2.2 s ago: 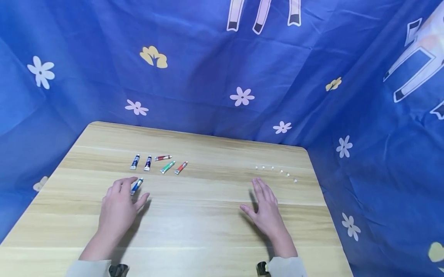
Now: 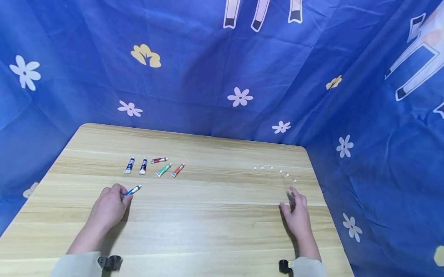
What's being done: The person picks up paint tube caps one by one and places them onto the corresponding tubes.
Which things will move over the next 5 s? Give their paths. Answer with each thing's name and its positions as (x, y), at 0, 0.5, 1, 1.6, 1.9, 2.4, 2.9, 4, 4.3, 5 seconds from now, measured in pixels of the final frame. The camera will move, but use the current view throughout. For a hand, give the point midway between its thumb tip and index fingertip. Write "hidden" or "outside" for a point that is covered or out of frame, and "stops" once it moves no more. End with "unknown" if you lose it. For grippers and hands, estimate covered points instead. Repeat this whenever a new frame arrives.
small white cap: (295, 181) (295, 181) (295, 181) (295, 181) (295, 181) (294, 181) (294, 181) (306, 174) (312, 172) (312, 173)
right hand: (276, 196) (283, 190) (289, 185) (288, 180) (286, 179) (283, 179) (284, 180) (296, 172) (302, 171) (303, 172)

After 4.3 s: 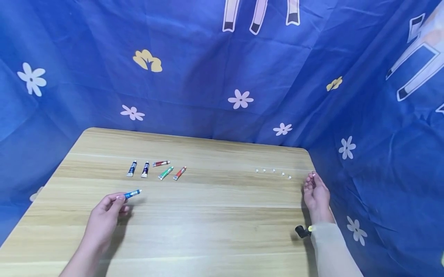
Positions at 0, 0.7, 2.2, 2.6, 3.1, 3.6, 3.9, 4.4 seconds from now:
bright blue paint tube: (132, 194) (133, 194) (155, 194) (159, 194) (165, 195) (172, 195) (179, 197) (186, 200)
small white cap: (314, 174) (314, 175) (299, 184) (287, 184) (275, 183) (261, 183) (252, 185) (236, 194)
left hand: (115, 196) (115, 198) (136, 196) (140, 194) (146, 195) (152, 196) (159, 199) (166, 202)
right hand: (304, 173) (304, 174) (290, 184) (278, 185) (266, 182) (251, 184) (243, 186) (226, 194)

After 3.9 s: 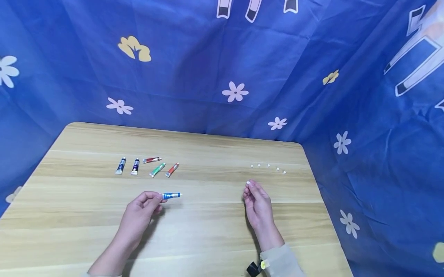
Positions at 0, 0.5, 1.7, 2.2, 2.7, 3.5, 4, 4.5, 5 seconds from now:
bright blue paint tube: (171, 195) (179, 199) (193, 205) (195, 207) (196, 207) (199, 210) stops
small white cap: (248, 182) (231, 191) (209, 204) (206, 206) (206, 206) (209, 209) stops
left hand: (150, 198) (158, 202) (171, 207) (174, 209) (175, 210) (177, 212) stops
right hand: (238, 184) (221, 192) (196, 205) (194, 208) (194, 207) (196, 209) (198, 212) stops

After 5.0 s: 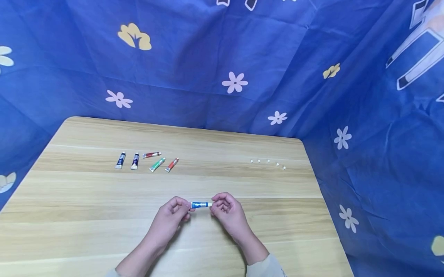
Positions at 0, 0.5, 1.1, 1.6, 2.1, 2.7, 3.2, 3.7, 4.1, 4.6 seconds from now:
bright blue paint tube: (200, 205) (202, 206) (201, 206) (201, 206) (203, 204) (203, 204) (203, 207) (203, 207) (206, 202) (206, 197)
left hand: (178, 207) (180, 207) (179, 208) (180, 208) (183, 210) (183, 211) (184, 211) (188, 212) (190, 205) (190, 199)
right hand: (199, 206) (200, 206) (199, 208) (198, 207) (199, 205) (202, 201) (200, 203) (200, 204) (203, 203) (209, 209)

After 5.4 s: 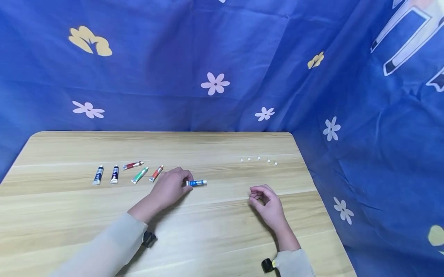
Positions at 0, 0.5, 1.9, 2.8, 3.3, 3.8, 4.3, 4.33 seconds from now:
bright blue paint tube: (196, 183) (193, 173) (190, 167) stops
small white cap: (205, 182) (201, 172) (199, 165) stops
left hand: (179, 186) (176, 177) (174, 169) (121, 188) (93, 193) (76, 187) (73, 184) (72, 184)
right hand: (238, 195) (257, 186) (267, 170) (269, 164) (267, 164) stops

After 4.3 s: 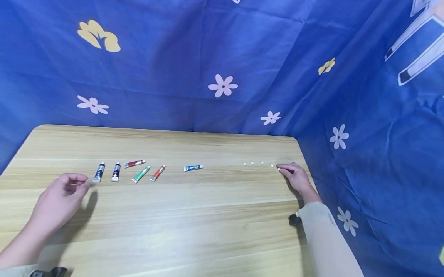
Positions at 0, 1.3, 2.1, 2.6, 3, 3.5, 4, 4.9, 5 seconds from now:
dark blue paint tube: (99, 172) (100, 172) (102, 171) (94, 170) (92, 169) (101, 170) (120, 176) (131, 190) (131, 190)
small white cap: (278, 168) (280, 168) (284, 166) (285, 165) (288, 165) (293, 164) (295, 162) (286, 168) (286, 168)
left hand: (74, 180) (78, 177) (80, 178) (72, 176) (71, 174) (81, 177) (102, 185) (112, 198) (114, 198)
right hand: (268, 167) (270, 165) (274, 164) (275, 163) (278, 162) (282, 163) (285, 160) (277, 167) (276, 167)

